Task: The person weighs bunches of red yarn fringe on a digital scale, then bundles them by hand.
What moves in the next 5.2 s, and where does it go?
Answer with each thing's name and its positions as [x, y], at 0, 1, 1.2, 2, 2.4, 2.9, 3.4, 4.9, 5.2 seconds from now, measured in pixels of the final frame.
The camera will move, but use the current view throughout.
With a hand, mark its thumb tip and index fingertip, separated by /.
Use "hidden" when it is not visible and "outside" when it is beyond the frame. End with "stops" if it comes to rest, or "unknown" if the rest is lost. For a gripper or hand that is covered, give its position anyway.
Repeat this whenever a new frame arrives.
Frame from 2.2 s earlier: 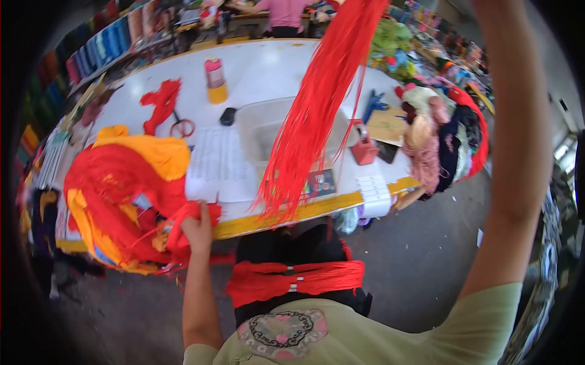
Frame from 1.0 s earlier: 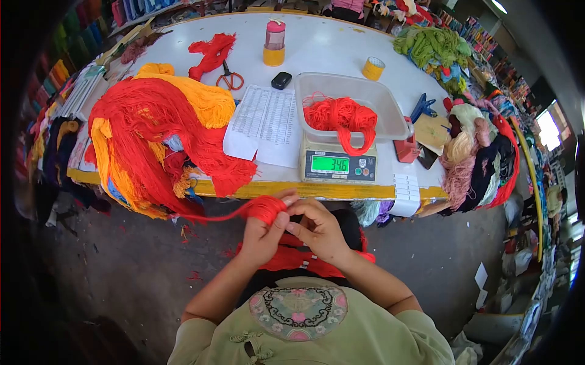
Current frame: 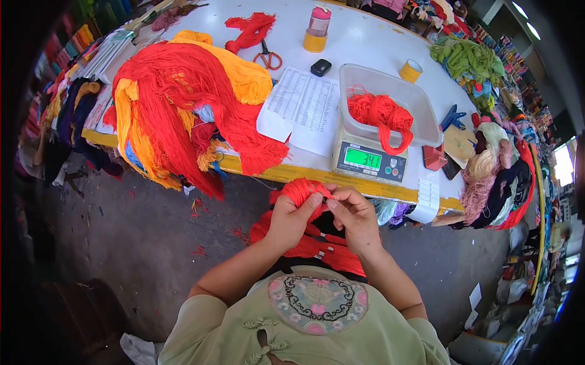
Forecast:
red yarn fringe bunch: [380, 113] [380, 110] [382, 111] [366, 168] [365, 170] [368, 167] [362, 165] [321, 229] [289, 242]
red yarn fringe bunch: [302, 193] [219, 266] [225, 234] [327, 235] [332, 235] [333, 223] [322, 222] [223, 193] [154, 196]
small white label: hidden hidden hidden hidden hidden hidden [355, 217] [258, 228] hidden
left hand: [318, 196]/[326, 191] [225, 249]/[230, 252] [223, 241]/[250, 217] [358, 251]/[370, 230] [358, 250]/[371, 236] [360, 238]/[370, 217] [356, 232]/[365, 194] [237, 214]/[259, 219] [166, 207]/[175, 190]
right hand: [331, 202]/[331, 201] [407, 139]/[408, 132] [399, 161]/[404, 147] [408, 218]/[409, 213] [425, 206]/[427, 196] [417, 212]/[424, 209] [358, 224]/[354, 211] [411, 225]/[412, 219] [412, 256]/[413, 253]

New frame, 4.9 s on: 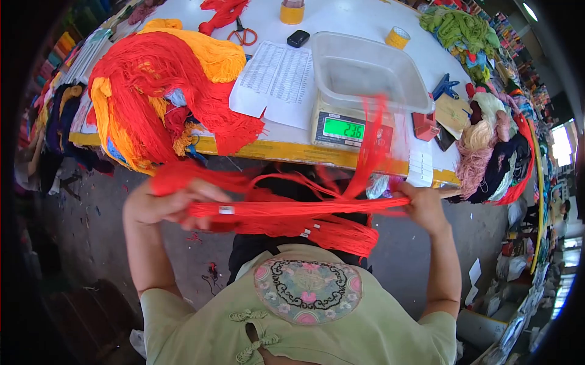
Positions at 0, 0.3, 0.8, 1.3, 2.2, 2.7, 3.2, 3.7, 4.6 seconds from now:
red yarn fringe bunch: [292, 208] [264, 223] [294, 248] [294, 248] hidden hidden hidden hidden hidden
red yarn fringe bunch: [178, 178] [123, 189] [215, 182] [238, 147] [272, 150] [221, 186] [243, 175] [341, 206] [494, 213]
left hand: [188, 199]/[222, 202] [136, 198]/[148, 180] [213, 273]/[265, 128] [261, 182]/[264, 132] [266, 185]/[281, 166] [66, 149]/[69, 141] [76, 142]/[81, 140] [98, 151]/[107, 151] [200, 117]/[209, 119]
right hand: [401, 200]/[402, 194] [405, 233]/[406, 230] [266, 211]/[265, 184] [272, 163]/[276, 159] [293, 159]/[291, 161] [420, 190]/[421, 202] [439, 187]/[437, 192] [455, 208]/[456, 211] unknown

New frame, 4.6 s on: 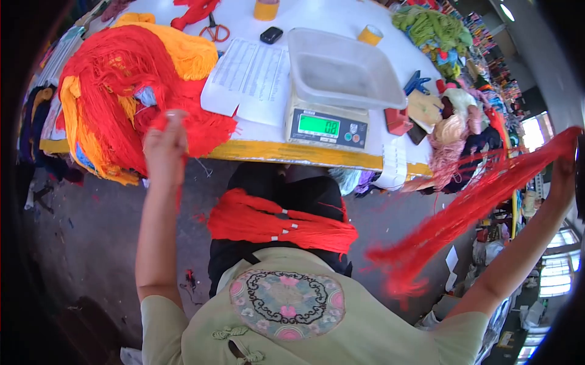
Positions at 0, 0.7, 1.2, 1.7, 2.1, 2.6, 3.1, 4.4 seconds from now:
red yarn fringe bunch: [475, 201] [347, 64] [346, 72] [346, 72] [464, 142] [376, 187] [365, 187] [346, 242]
thin red yarn fringe bunch: [165, 123] [210, 125] [214, 127] [215, 125] [215, 178] [321, 182] [325, 178] hidden
left hand: [173, 116]/[182, 118] [232, 123]/[231, 128] [233, 125]/[233, 128] [233, 125]/[233, 129] [195, 146]/[203, 150] [325, 174]/[350, 165] [334, 176]/[348, 166] [123, 162]/[166, 113]

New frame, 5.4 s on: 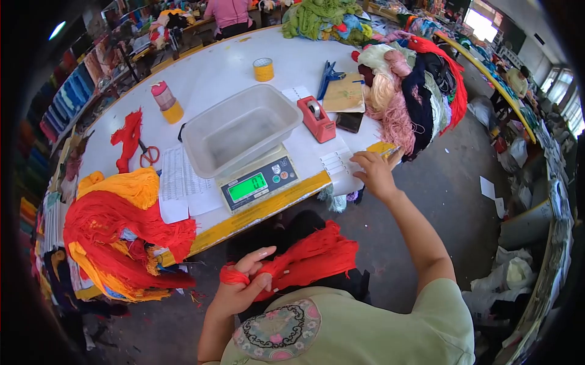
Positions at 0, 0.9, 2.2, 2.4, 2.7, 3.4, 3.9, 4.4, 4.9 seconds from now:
red yarn fringe bunch: [288, 262] [262, 261] [270, 260] [272, 267] [268, 258] [263, 261] [284, 269] [297, 274] hidden
thin red yarn fringe bunch: [234, 276] [237, 266] [233, 266] [238, 259] [232, 270] [171, 278] [184, 280] [197, 281] [210, 281]
small white label: hidden [262, 248] [268, 267] [271, 273] [266, 258] [213, 279] hidden hidden hidden
left hand: [269, 277]/[272, 251] [267, 263]/[257, 226] [265, 265]/[264, 261] [266, 268]/[270, 270] [261, 265]/[264, 262] [196, 284]/[198, 274] unknown
right hand: [356, 175]/[355, 166] [270, 252]/[264, 240] [272, 263]/[265, 254] [272, 271]/[267, 265] [271, 260]/[268, 242] [317, 247]/[317, 236] unknown

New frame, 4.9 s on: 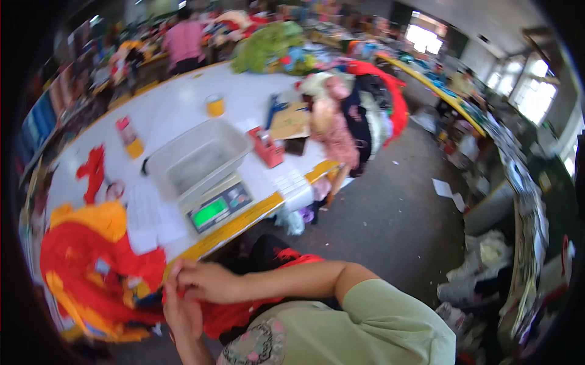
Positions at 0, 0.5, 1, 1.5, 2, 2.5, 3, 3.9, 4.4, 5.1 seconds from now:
thin red yarn fringe bunch: [187, 297] [188, 275] [177, 290] [147, 209] [189, 91] [183, 179] [166, 215] [193, 161] [202, 170] [202, 170]
left hand: [163, 284]/[178, 264] [147, 280]/[169, 259] [156, 302]/[163, 272] [198, 303]/[200, 302] [166, 328]/[171, 326] [128, 333]/[138, 336] [77, 247]/[85, 246] [172, 305]/[178, 302] [177, 309]/[182, 307] [53, 275]/[35, 249]
right hand: [190, 297]/[187, 287] [180, 295]/[179, 289] [171, 299]/[173, 299] unknown

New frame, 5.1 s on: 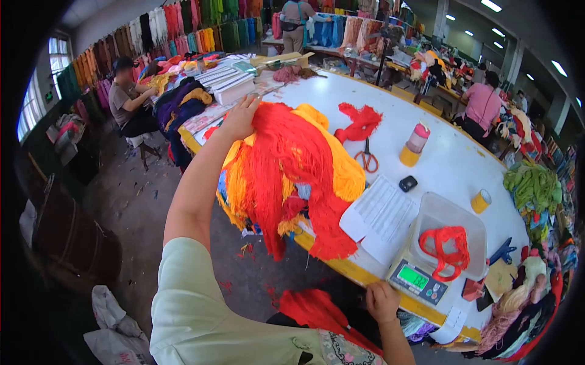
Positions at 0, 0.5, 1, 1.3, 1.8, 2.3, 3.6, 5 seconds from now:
large red yarn hank: [292, 151] [290, 149] [263, 168] [241, 244] [232, 261] [261, 250] [264, 178] [335, 272]
left hand: [252, 128]/[260, 97] [245, 134]/[252, 119] [204, 136]/[213, 127] [168, 269]/[162, 249] [161, 317]/[214, 284] [165, 243]/[267, 243] [203, 48]/[232, 42] [360, 286]/[369, 266]
right hand: [369, 289]/[371, 288] [367, 289]/[369, 287] [335, 290]/[337, 283] [192, 287]/[192, 263] [149, 334]/[120, 295] [261, 305]/[265, 303] [277, 300]/[270, 291] [368, 287]/[372, 286]

